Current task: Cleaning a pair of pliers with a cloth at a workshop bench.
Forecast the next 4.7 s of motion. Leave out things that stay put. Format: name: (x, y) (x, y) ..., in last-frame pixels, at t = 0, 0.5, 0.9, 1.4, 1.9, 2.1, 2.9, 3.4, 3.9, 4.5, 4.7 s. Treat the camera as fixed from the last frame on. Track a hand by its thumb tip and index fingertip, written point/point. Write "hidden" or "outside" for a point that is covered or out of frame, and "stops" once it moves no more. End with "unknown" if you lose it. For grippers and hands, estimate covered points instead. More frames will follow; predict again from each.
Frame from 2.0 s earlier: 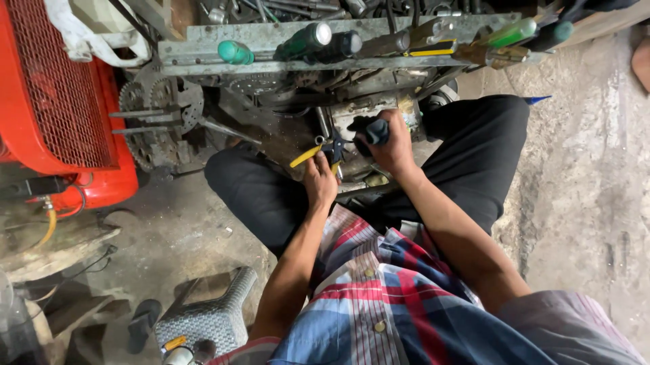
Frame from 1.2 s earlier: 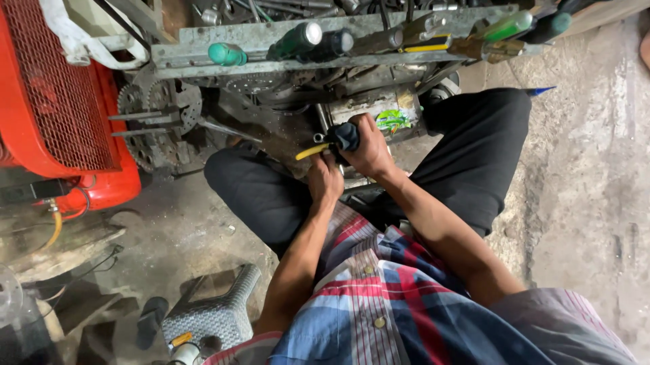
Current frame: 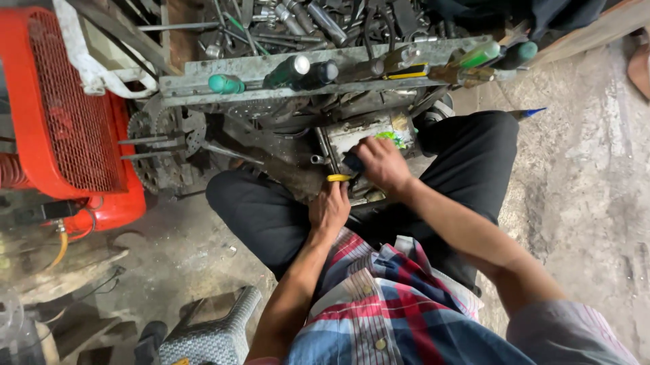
yellow-handled pliers: (341, 178) (326, 178) (310, 176) (328, 190) (333, 192) (334, 196) (332, 202) (328, 193) (313, 194) (302, 186) (299, 184)
dark blue-grey cloth: (353, 162) (362, 156) (371, 156) (345, 167) (349, 163) (342, 169) (346, 166) (347, 166) (355, 157) (332, 161) (337, 146)
left hand: (344, 183)/(338, 180) (333, 179)/(331, 174) (314, 177)/(311, 172) (324, 184)/(331, 191) (333, 189)/(335, 198) (335, 193)/(335, 202) (326, 196)/(333, 202) (337, 191)/(332, 183) (323, 189)/(317, 188) (308, 180)/(304, 181) (306, 177)/(300, 178)
right hand: (364, 163)/(360, 147) (357, 151)/(361, 151) (360, 158)/(372, 148) (341, 172)/(358, 149) (344, 170)/(364, 146) (337, 175)/(353, 152) (339, 173)/(350, 158) (341, 173)/(350, 161) (348, 162)/(351, 152) (331, 171)/(332, 148) (331, 155)/(335, 136)

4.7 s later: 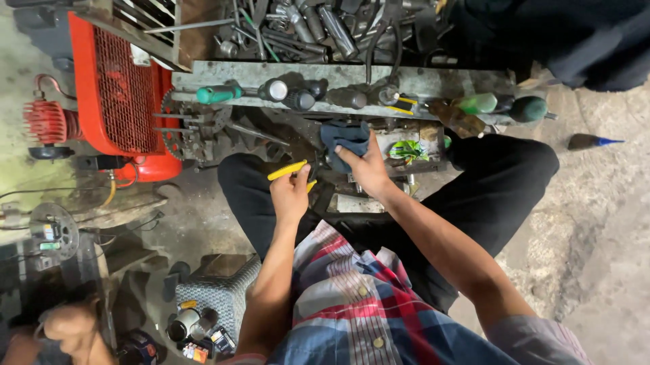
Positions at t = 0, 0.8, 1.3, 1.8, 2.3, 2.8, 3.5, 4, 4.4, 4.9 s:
yellow-handled pliers: (301, 173) (296, 178) (306, 177) (302, 185) (296, 180) (292, 180) (274, 182) (313, 191) (307, 181) (318, 175)
dark blue-grey cloth: (344, 142) (336, 140) (326, 159) (323, 157) (320, 164) (322, 163) (353, 137) (339, 161) (338, 151) (362, 142)
left hand: (308, 168)/(304, 167) (304, 174)/(299, 175) (314, 172)/(307, 169) (303, 176)/(300, 178) (295, 172)/(297, 176) (287, 172)/(292, 174) (261, 179)/(271, 186) (302, 180)/(310, 187) (305, 182)/(298, 181) (314, 181)/(316, 185)
right hand: (335, 151)/(345, 131) (332, 142)/(343, 128) (320, 161)/(336, 142) (315, 170)/(328, 143) (316, 171)/(323, 150) (315, 171)/(317, 148) (346, 140)/(353, 127) (336, 165)/(328, 155) (331, 156)/(329, 141) (357, 132)/(353, 131)

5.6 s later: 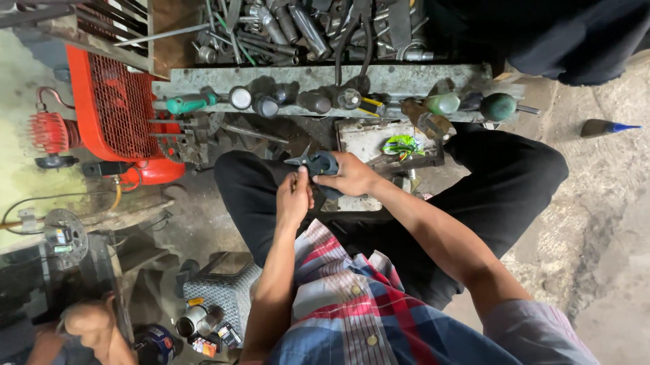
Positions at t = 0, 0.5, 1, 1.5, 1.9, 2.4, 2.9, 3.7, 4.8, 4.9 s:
yellow-handled pliers: (305, 166) (310, 171) (322, 185) (326, 192) (322, 163) (325, 160) (315, 179) (319, 185) (321, 194) (308, 178)
dark blue-grey cloth: (324, 170) (332, 152) (350, 135) (328, 166) (341, 156) (345, 149) (334, 156) (335, 160) (336, 161) (331, 161)
left hand: (304, 168)/(307, 184) (296, 160)/(302, 182) (313, 170)/(311, 191) (320, 192)/(326, 190) (332, 178)/(330, 172) (329, 177)/(323, 172) (298, 183)/(299, 183) (299, 169)/(301, 175) (312, 198)/(307, 182) (305, 191)/(299, 182)
right hand: (317, 183)/(313, 167) (326, 158)/(337, 138) (338, 140)/(348, 125) (317, 167)/(327, 165) (335, 131)/(337, 142) (347, 124)/(336, 137) (336, 143)/(322, 145) (324, 161)/(323, 157) (335, 135)/(329, 148) (330, 140)/(327, 150)

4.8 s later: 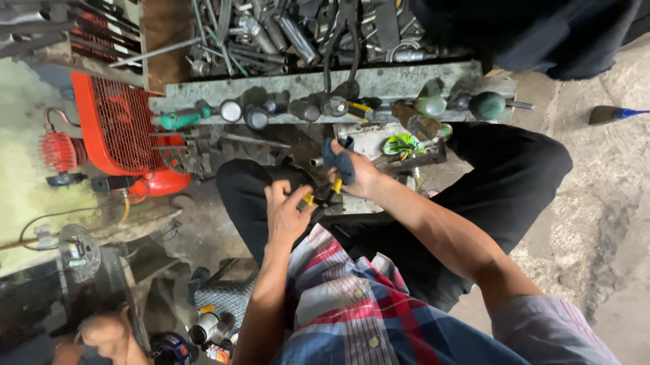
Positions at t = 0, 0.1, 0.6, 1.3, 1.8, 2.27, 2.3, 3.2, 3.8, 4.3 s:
yellow-handled pliers: (324, 196) (310, 180) (306, 169) (323, 171) (306, 164) (315, 173) (315, 169) (317, 171) (325, 177) (336, 186)
dark blue-grey cloth: (338, 162) (333, 162) (328, 173) (347, 178) (335, 150) (318, 150) (321, 147) (348, 138) (349, 142) (334, 159)
left hand: (315, 200)/(308, 185) (308, 193)/(301, 185) (299, 177)/(307, 188) (312, 178)/(317, 184) (296, 175)/(303, 191) (301, 178)/(307, 196) (301, 178)/(307, 197) (303, 180)/(306, 197) (312, 182)/(312, 197) (328, 182)/(325, 186)
right hand: (335, 137)/(331, 149) (330, 142)/(329, 151) (334, 142)/(310, 164) (338, 157)/(321, 184) (328, 143)/(324, 149) (329, 174)/(311, 160) (329, 169)/(314, 156) (348, 129)/(344, 124) (345, 132)/(343, 124) (334, 160)/(327, 150)

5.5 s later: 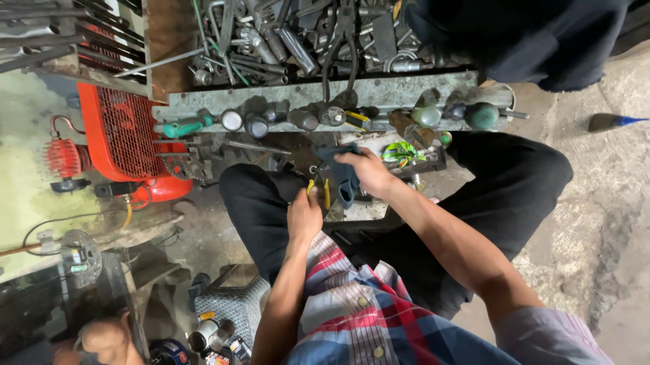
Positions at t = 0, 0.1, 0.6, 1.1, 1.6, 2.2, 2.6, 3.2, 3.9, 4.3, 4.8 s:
yellow-handled pliers: (320, 184) (320, 181) (304, 171) (313, 179) (317, 177) (308, 177) (305, 169) (327, 181) (316, 172) (288, 178) (315, 183)
dark blue-grey cloth: (340, 170) (345, 161) (326, 172) (329, 154) (341, 181) (343, 168) (329, 180) (345, 204) (331, 190) (341, 182) (333, 184)
left hand: (315, 188)/(312, 197) (312, 185)/(311, 193) (298, 181)/(303, 195) (301, 188)/(307, 199) (299, 184)/(307, 199) (299, 187)/(305, 200) (296, 183)/(305, 198) (310, 186)/(326, 189) (317, 184)/(318, 187) (288, 180)/(297, 185) (318, 189)/(321, 195)
right hand: (338, 161)/(335, 160) (342, 154)/(341, 151) (329, 187)/(321, 171) (335, 172)/(328, 151) (339, 160)/(333, 165) (341, 164)/(336, 155) (333, 193)/(326, 182) (335, 168)/(321, 192) (320, 200)/(323, 191) (331, 180)/(328, 173) (325, 186)/(319, 159)

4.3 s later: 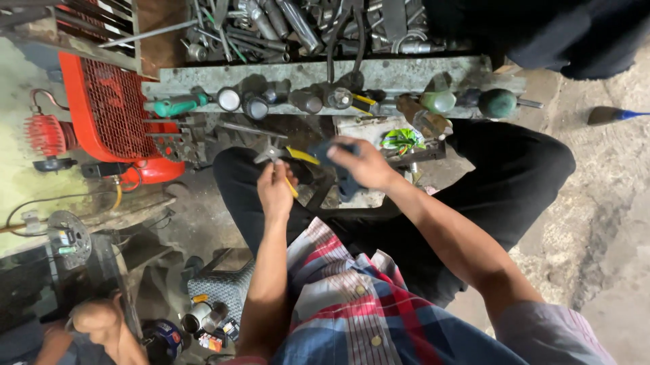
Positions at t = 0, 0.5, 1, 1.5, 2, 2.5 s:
yellow-handled pliers: (282, 160) (311, 166) (306, 168) (253, 164) (278, 25) (337, 24)
dark blue-grey cloth: (338, 165) (329, 167) (329, 178) (341, 195) (337, 177) (337, 170)
left hand: (283, 162)/(292, 167) (314, 172)/(317, 178) (303, 170)/(301, 181) (251, 172)/(255, 175) (278, 33)/(281, 39) (342, 4)/(324, 5)
right hand: (328, 163)/(325, 156) (321, 169)/(315, 141) (319, 186)/(316, 181) (336, 202)/(328, 194) (325, 179)/(316, 170) (327, 177)/(312, 156)

